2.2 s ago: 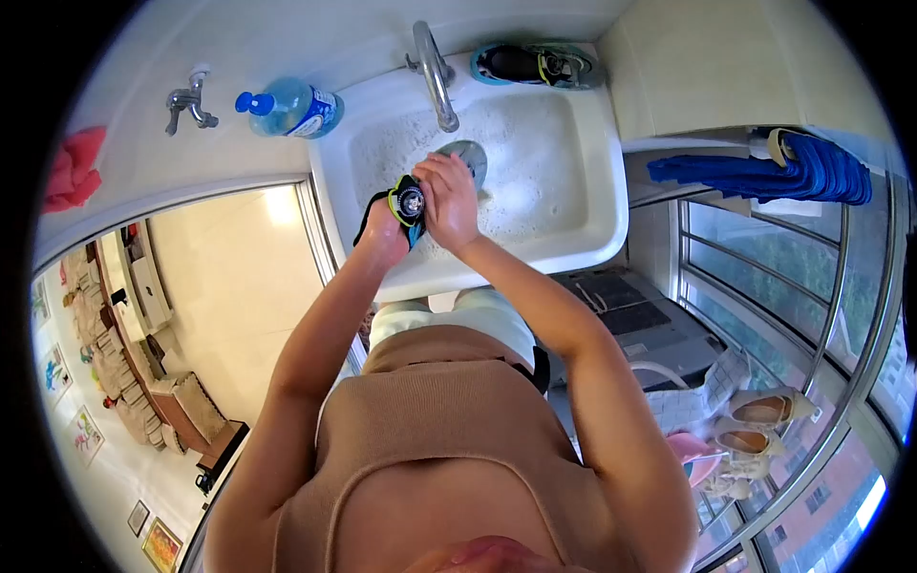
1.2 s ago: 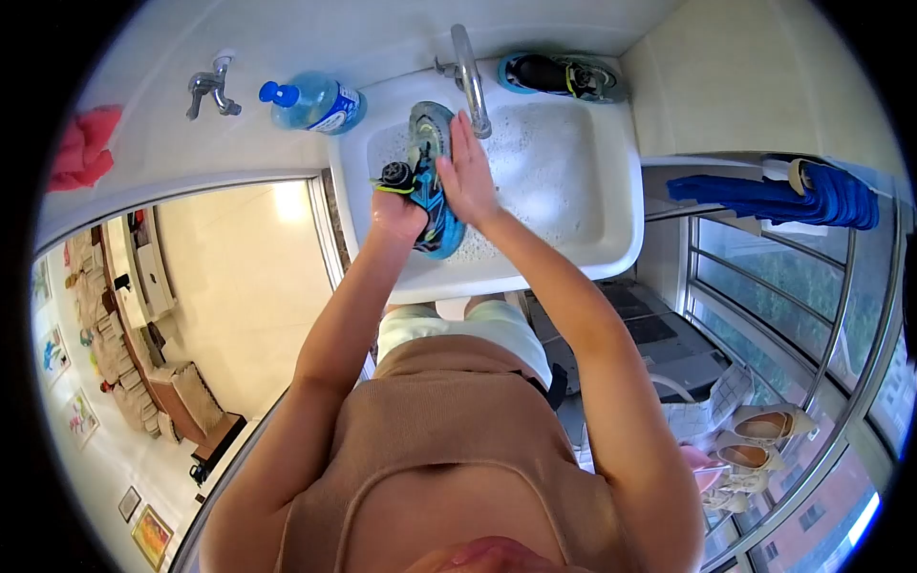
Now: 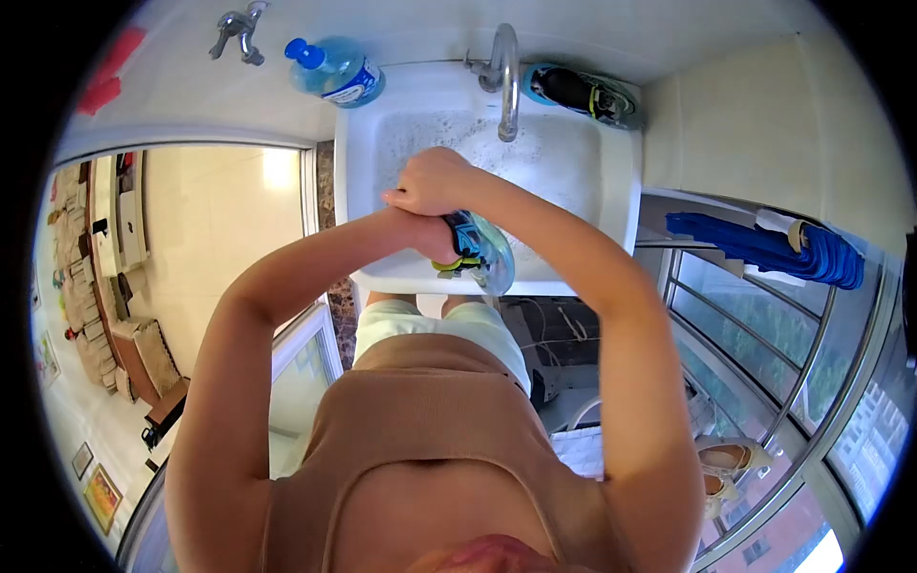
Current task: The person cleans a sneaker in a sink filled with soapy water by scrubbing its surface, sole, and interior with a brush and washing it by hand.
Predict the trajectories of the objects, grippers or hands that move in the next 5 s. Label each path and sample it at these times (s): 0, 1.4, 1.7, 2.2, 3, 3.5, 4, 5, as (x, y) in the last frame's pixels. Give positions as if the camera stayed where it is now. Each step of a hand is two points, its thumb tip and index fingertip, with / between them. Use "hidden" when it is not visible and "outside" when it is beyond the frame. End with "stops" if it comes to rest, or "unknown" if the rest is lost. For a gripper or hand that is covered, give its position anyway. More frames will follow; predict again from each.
blue and gray sneaker: (467, 239) (449, 154) (433, 162) (413, 169) (460, 203) (442, 219) (431, 205) (410, 208)
white scrub brush: hidden hidden hidden hidden (534, 190) (518, 218) (536, 234) (505, 221)
left hand: (452, 250)/(454, 240) (420, 148)/(441, 133) (398, 158)/(421, 147) (382, 173)/(402, 162) (444, 196)/(456, 197) (426, 205)/(444, 203) (429, 203)/(440, 205) (431, 194)/(440, 195)
right hand: (400, 200)/(413, 197) (487, 190)/(463, 186) (511, 177)/(529, 164) (449, 176)/(465, 161) (519, 177)/(520, 176) (506, 195)/(508, 187) (532, 226)/(532, 201) (537, 216)/(532, 228)

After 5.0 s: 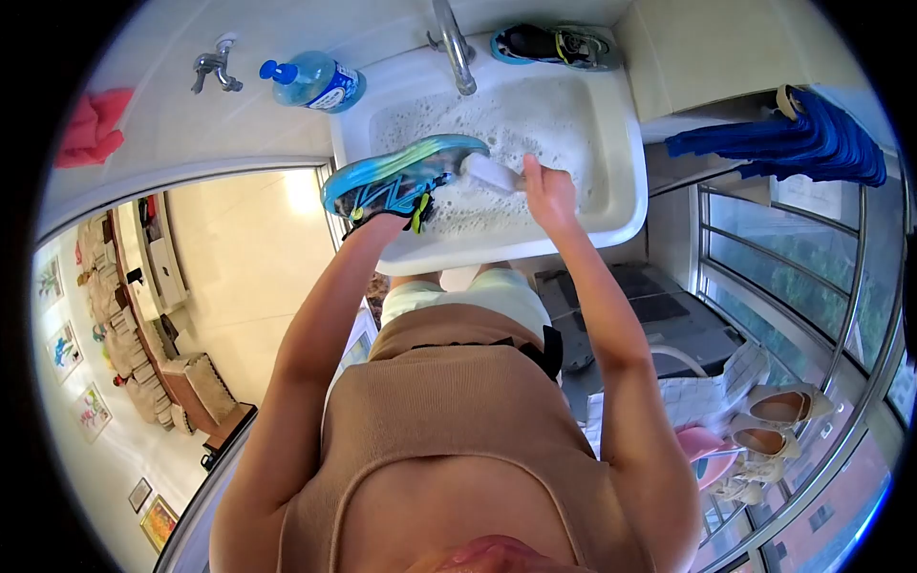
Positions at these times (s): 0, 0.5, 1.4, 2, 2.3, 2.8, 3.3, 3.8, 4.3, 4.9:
white scrub brush: (497, 176) (480, 154) (463, 157) (477, 139) (459, 152) (473, 140) (485, 138) (475, 141) (447, 150) (441, 157)
right hand: (527, 165)/(527, 179) (496, 139)/(504, 157) (484, 135)/(487, 161) (482, 129)/(488, 151) (474, 134)/(480, 158) (484, 130)/(487, 154) (494, 129)/(497, 150) (483, 133)/(487, 158) (474, 137)/(480, 158) (460, 150)/(468, 168)

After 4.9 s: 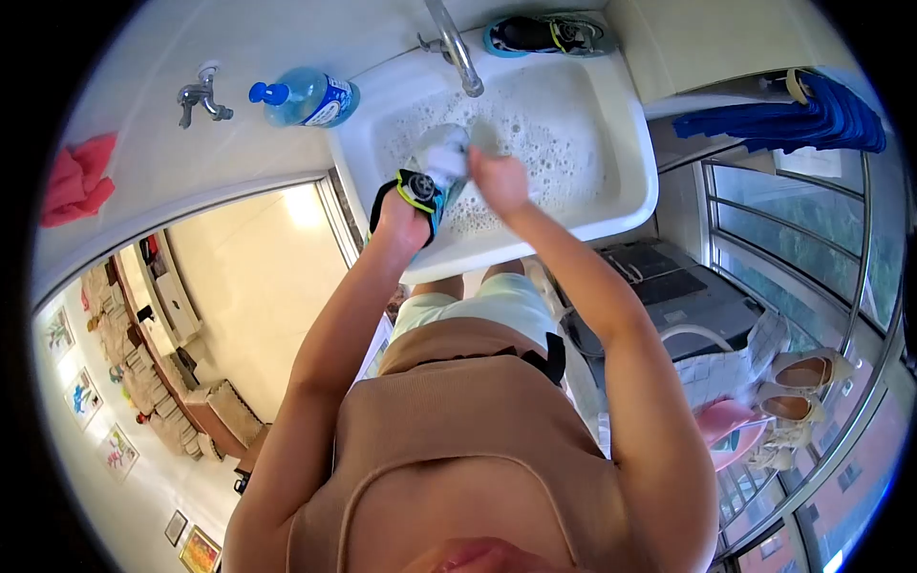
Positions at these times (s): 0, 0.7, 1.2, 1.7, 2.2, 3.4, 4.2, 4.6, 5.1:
blue and gray sneaker: (424, 186) (388, 178) (381, 177) (382, 177) (385, 180) (382, 182) (362, 193) stops
white scrub brush: (451, 162) (414, 161) (406, 179) (402, 182) (410, 172) (400, 163) (413, 155) (399, 160) (408, 158)
left hand: (412, 168)/(428, 157) (377, 161)/(398, 147) (367, 151)/(384, 143) (364, 153)/(386, 143) (373, 155)/(397, 145) (378, 170)/(393, 159) (378, 183)/(387, 178) (385, 186)/(390, 187) (388, 183)/(396, 193)
right hand: (471, 152)/(480, 169) (443, 147)/(454, 171) (434, 159)/(447, 182) (432, 155)/(444, 177) (446, 151)/(457, 169) (427, 156)/(440, 179) (424, 155)/(439, 175) (428, 153)/(441, 169) (431, 155)/(446, 172)

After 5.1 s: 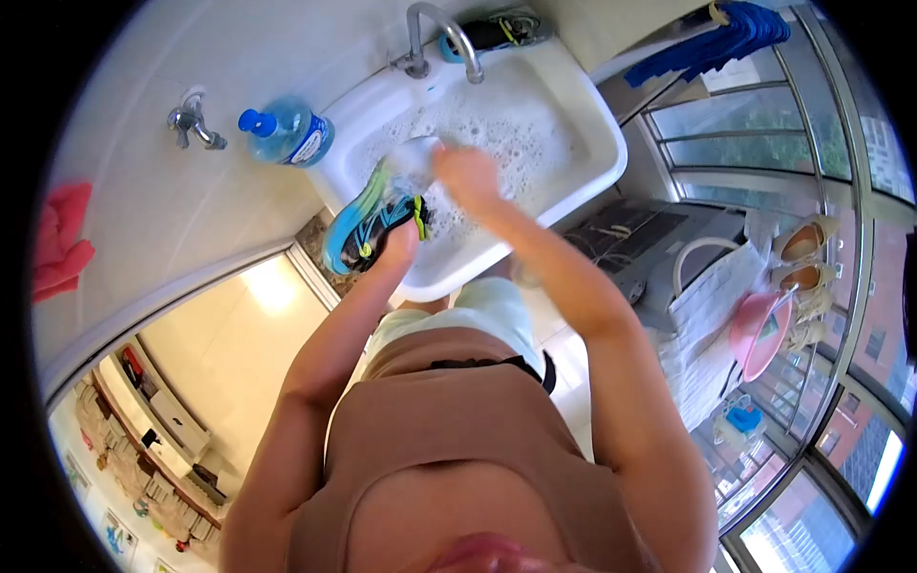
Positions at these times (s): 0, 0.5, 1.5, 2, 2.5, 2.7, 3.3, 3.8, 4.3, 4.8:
blue and gray sneaker: (380, 209) (402, 203) (431, 188) (470, 179) (456, 189) (464, 186) (468, 181) (466, 174) (448, 180) (430, 190)
white scrub brush: (417, 159) (443, 149) (473, 138) (477, 147) (473, 151) (491, 127) (464, 162) (460, 138) (465, 136) (459, 142)
left hand: (398, 192)/(410, 199) (430, 195)/(427, 191) (441, 170)/(445, 162) (450, 163)/(463, 149) (418, 160)/(430, 147) (424, 152)/(439, 137) (439, 149)/(455, 134) (447, 144)/(464, 127) (441, 161)/(455, 146) (451, 174)/(453, 165)
right hand: (441, 149)/(456, 165) (472, 137)/(480, 158) (499, 124)/(505, 145) (499, 128)/(507, 148) (498, 139)/(501, 143) (499, 141)/(504, 148) (493, 136)/(503, 148) (486, 122)/(492, 143) stops

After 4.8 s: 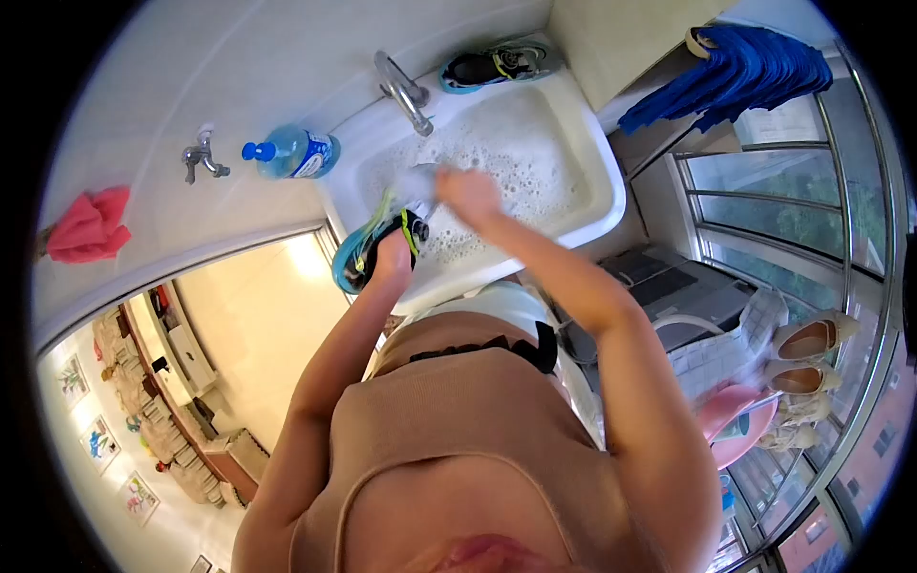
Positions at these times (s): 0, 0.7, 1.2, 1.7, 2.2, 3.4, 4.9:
blue and gray sneaker: (384, 229) (366, 235) (382, 246) (379, 236) (381, 228) (379, 199) (406, 223)
white scrub brush: (420, 185) (443, 169) (402, 201) (440, 182) (467, 167) (434, 184) (341, 164)
left hand: (404, 216)/(411, 207) (402, 235)/(398, 228) (434, 256)/(422, 251) (425, 246)/(415, 243) (426, 234)/(417, 229) (353, 180)/(365, 185) (337, 170)/(370, 180)
right hand: (446, 167)/(457, 190) (457, 160)/(468, 181) (432, 179)/(444, 194) (458, 168)/(469, 186) (482, 165)/(491, 182) (450, 200)/(441, 164) (366, 184)/(356, 160)

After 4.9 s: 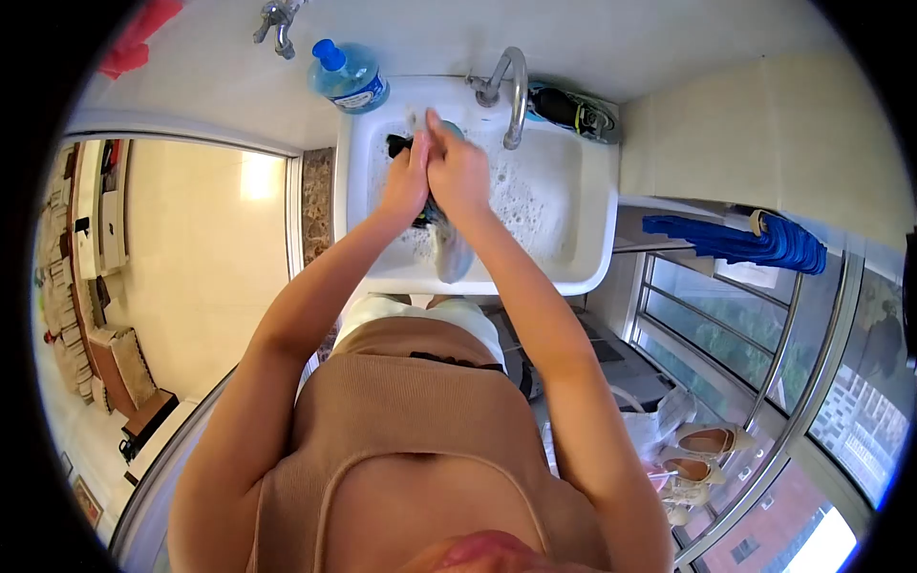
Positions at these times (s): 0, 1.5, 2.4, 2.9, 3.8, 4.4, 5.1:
blue and gray sneaker: (441, 215) (439, 199) (466, 206) (460, 204) (421, 169) (428, 178) (420, 173)
white scrub brush: (420, 126) (481, 182) (505, 203) (495, 265) (448, 156) (456, 156) (446, 180)
left hand: (409, 129)/(424, 153) (466, 206)/(446, 206) (466, 229)/(462, 227) (442, 220)/(451, 214) (426, 173)/(428, 187) stops
right hand: (434, 160)/(435, 131) (484, 190)/(489, 170) (514, 210)/(514, 196) (485, 202)/(475, 221) (452, 183)/(460, 157) stops

